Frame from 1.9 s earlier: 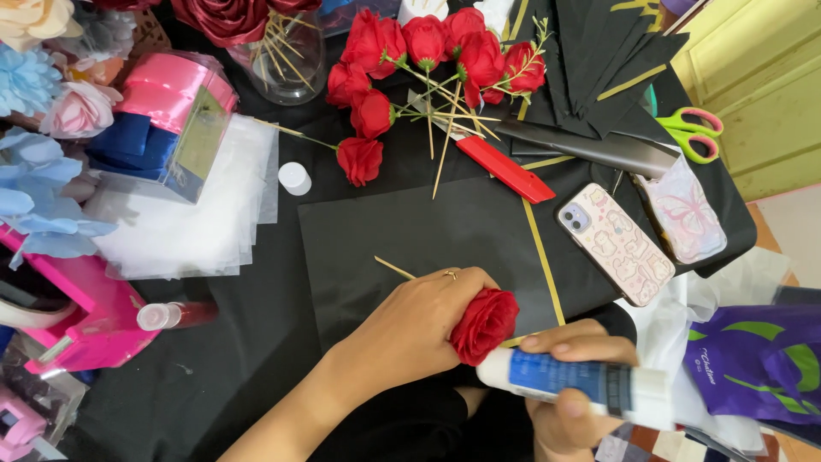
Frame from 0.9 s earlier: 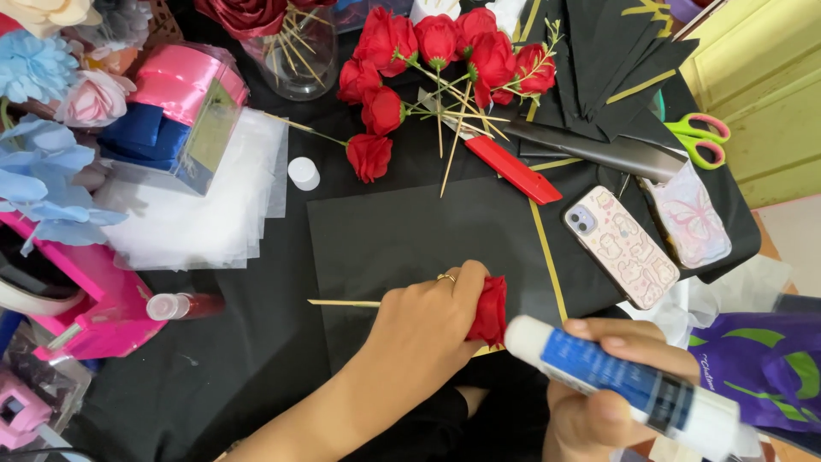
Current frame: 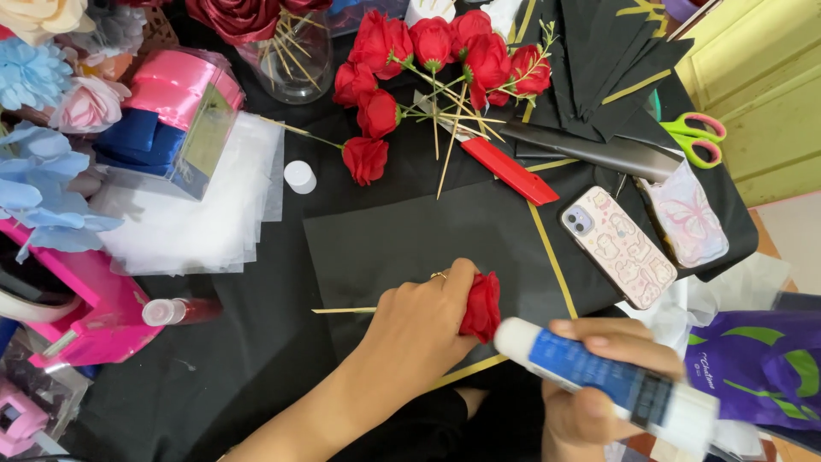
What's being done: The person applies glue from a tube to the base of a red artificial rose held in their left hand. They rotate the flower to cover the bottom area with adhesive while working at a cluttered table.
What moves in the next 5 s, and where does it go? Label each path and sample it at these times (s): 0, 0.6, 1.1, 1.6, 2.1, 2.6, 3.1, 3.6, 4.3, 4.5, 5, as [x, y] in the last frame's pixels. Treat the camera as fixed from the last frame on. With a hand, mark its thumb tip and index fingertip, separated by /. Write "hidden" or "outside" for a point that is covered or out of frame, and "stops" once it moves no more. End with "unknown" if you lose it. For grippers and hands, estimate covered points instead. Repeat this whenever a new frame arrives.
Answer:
red artificial rose on a wooden stick: [481, 305] [474, 297] [481, 299] [477, 299] [481, 295] [456, 297] [404, 244] [404, 230] [387, 249] [346, 252] [357, 236]
white and blue glue stick: [605, 380] [566, 294] [550, 281] [566, 280] [540, 322] [493, 321] [527, 356] [526, 355] [476, 287] [479, 281] [484, 292]
black wrapping sheet with gold border: [439, 290] [446, 316] [457, 315] [461, 317] [468, 309] [463, 309] [471, 314] [472, 311] [419, 278] [422, 274] [403, 280]
left hand: [472, 318]/[460, 294] [470, 318]/[459, 282] [502, 319]/[482, 243] [491, 311]/[445, 234] [504, 315]/[473, 233] [496, 329]/[449, 239] [456, 269]/[404, 198] [454, 255]/[418, 196] [447, 269]/[372, 197] [414, 260]/[326, 201] [420, 250]/[337, 186]
right hand: [596, 402]/[597, 349] [575, 282]/[552, 280] [555, 276]/[535, 269] [570, 292]/[556, 256] [518, 345]/[529, 313] [478, 317]/[486, 291] [507, 384]/[513, 357] [526, 363]/[515, 357] [486, 310]/[472, 279] [484, 308]/[477, 268] [416, 383]/[488, 274]

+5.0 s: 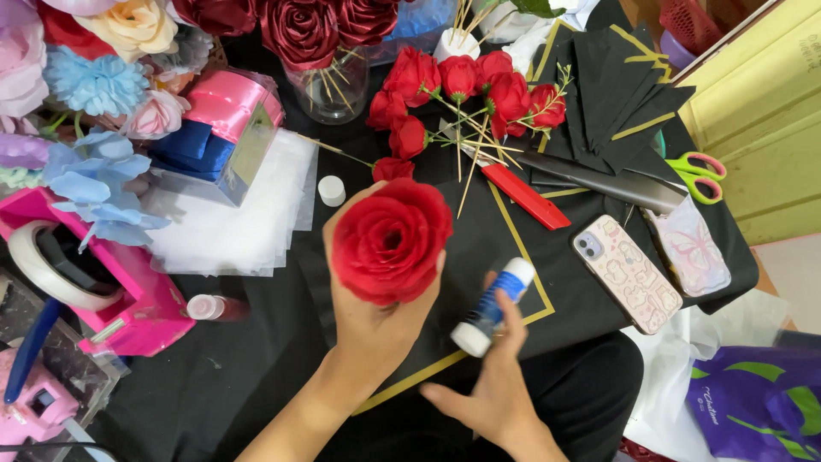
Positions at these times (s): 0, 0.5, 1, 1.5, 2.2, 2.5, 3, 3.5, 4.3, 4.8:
red artificial rose on a wooden stick: [390, 241] [418, 231] [406, 226] [421, 253] [464, 311] [470, 306] [479, 308] [491, 320] stops
white and blue glue stick: [494, 305] [605, 252] [523, 195] [580, 212] [513, 254] [577, 237] [610, 361] [627, 391] [600, 406] [583, 417]
red utility knife: [509, 184] [509, 184] [502, 175] [530, 192] [473, 222] [483, 217] [494, 223] stops
left hand: [444, 258]/[376, 196] [450, 262]/[411, 185] [420, 250]/[401, 253] [418, 277]/[404, 279] [466, 342]/[464, 318] [501, 351]/[490, 274] [500, 338]/[482, 252] [508, 331]/[497, 261] [518, 340]/[503, 263] [512, 336]/[500, 260]
right hand: [427, 390]/[498, 290] [571, 280]/[628, 260] [522, 212]/[530, 189] [579, 236]/[593, 235] [517, 267]/[517, 245] [544, 249]/[576, 227] [626, 409]/[632, 345] [631, 423]/[627, 372] [597, 434]/[597, 379] [578, 442]/[581, 393]

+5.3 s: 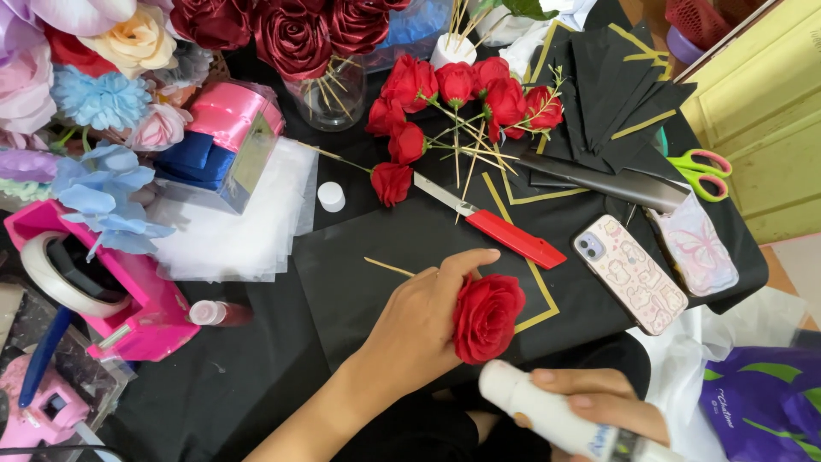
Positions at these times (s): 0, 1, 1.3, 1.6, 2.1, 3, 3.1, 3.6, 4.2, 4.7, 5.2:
red artificial rose on a wooden stick: [486, 318] [491, 326] [492, 332] [487, 325] [491, 329] [490, 330] [489, 330] [490, 333] [495, 342] stops
white and blue glue stick: [577, 424] [576, 435] [638, 395] [560, 418] [585, 397] [571, 412] [571, 413] [636, 425] [572, 389] [578, 390] [601, 406]
left hand: [504, 328]/[491, 258] [493, 320]/[495, 264] [506, 327]/[502, 289] [490, 316]/[495, 285] [498, 319]/[498, 289] [498, 323]/[497, 290] [499, 324]/[498, 290] [504, 320]/[497, 286] [498, 297]/[501, 290] [500, 296]/[500, 289] [499, 339]/[505, 307]
right hand: [569, 450]/[575, 407] [550, 453]/[586, 410] [649, 415]/[647, 365] [549, 437]/[557, 393] [580, 426]/[588, 370] [569, 432]/[569, 386] [566, 434]/[566, 388] outside/[665, 405] [562, 393]/[559, 355] [567, 393]/[567, 355] [603, 431]/[588, 373]

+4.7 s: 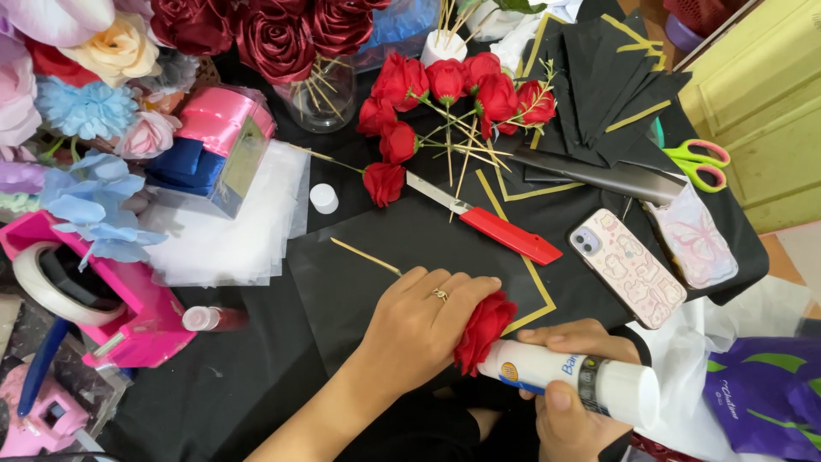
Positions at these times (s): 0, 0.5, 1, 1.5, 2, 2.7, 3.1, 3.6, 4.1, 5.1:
red artificial rose on a wooden stick: [482, 331] [488, 330] [482, 343] [488, 348] [486, 350] [486, 369] [487, 359] [489, 373] [486, 370] [481, 359]
white and blue glue stick: [567, 380] [591, 395] [595, 368] [571, 394] [600, 388] [561, 370] [567, 417] [572, 362] [584, 357] [571, 348]
left hand: [488, 289]/[488, 282] [491, 332]/[496, 299] [494, 335]/[492, 314] [499, 363]/[493, 336] [501, 365]/[489, 331] [482, 400]/[487, 352] [482, 373]/[468, 362] [485, 396]/[487, 367] [491, 388]/[479, 360] [485, 357]/[479, 342]
right hand: [555, 383]/[556, 345] [591, 420]/[578, 363] [591, 387]/[594, 333] [555, 422]/[550, 361] [591, 423]/[578, 354] [531, 384]/[536, 337] [538, 448]/[531, 392] [551, 378]/[545, 335] [576, 372]/[563, 327] [555, 355]/[552, 320]

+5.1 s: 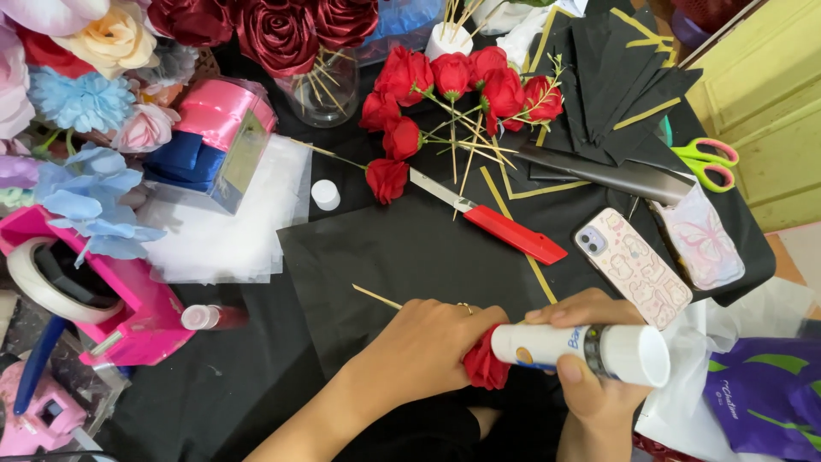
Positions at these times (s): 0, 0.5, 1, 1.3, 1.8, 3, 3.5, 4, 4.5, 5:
red artificial rose on a wooden stick: [485, 359] [483, 362] [484, 360] [482, 359] [487, 341] [490, 323] [492, 328] [486, 315] stops
white and blue glue stick: [579, 350] [565, 356] [581, 370] [570, 369] [634, 356] [628, 414] [587, 404] [589, 426] [588, 375] [627, 379]
left hand: [489, 357]/[483, 342] [486, 356]/[482, 350] [490, 359]/[476, 349] [486, 360]/[483, 348] [515, 345]/[494, 322] [502, 318]/[489, 298] [486, 321]/[488, 305] [457, 315]/[464, 296] [479, 316]/[476, 306] [476, 315]/[473, 295]
right hand: [563, 358]/[559, 321] [544, 370]/[540, 324] [562, 380]/[573, 333] [552, 385]/[550, 337] [638, 361]/[635, 319] [641, 454]/[628, 387] [586, 427]/[580, 376] [557, 448]/[592, 407] [589, 397]/[593, 341] [641, 391]/[626, 342]

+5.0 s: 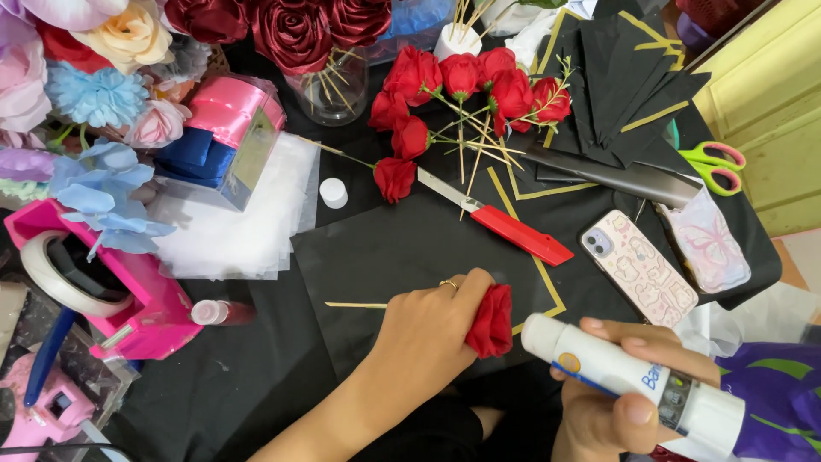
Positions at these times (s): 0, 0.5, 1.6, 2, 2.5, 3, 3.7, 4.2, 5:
red artificial rose on a wooden stick: [490, 321] [488, 324] [495, 345] [501, 341] [501, 347] [491, 337] [492, 331] [461, 317] [463, 310]
white and blue glue stick: [631, 381] [585, 385] [623, 390] [655, 384] [638, 367] [623, 384] [632, 377] [690, 309] [722, 304]
left hand: [479, 316]/[476, 295] [481, 309]/[474, 305] [514, 347]/[507, 313] [518, 356]/[521, 302] [513, 357]/[520, 316] [506, 349]/[508, 306] [514, 348]/[501, 298] [495, 340]/[476, 289] [494, 326]/[480, 286]
right hand: [645, 393]/[630, 344] [593, 409]/[586, 354] [632, 403]/[623, 356] [668, 406]/[659, 345] [642, 390]/[648, 335] [627, 398]/[620, 355] [652, 391]/[619, 343] [720, 301]/[682, 278] [751, 293]/[701, 258]

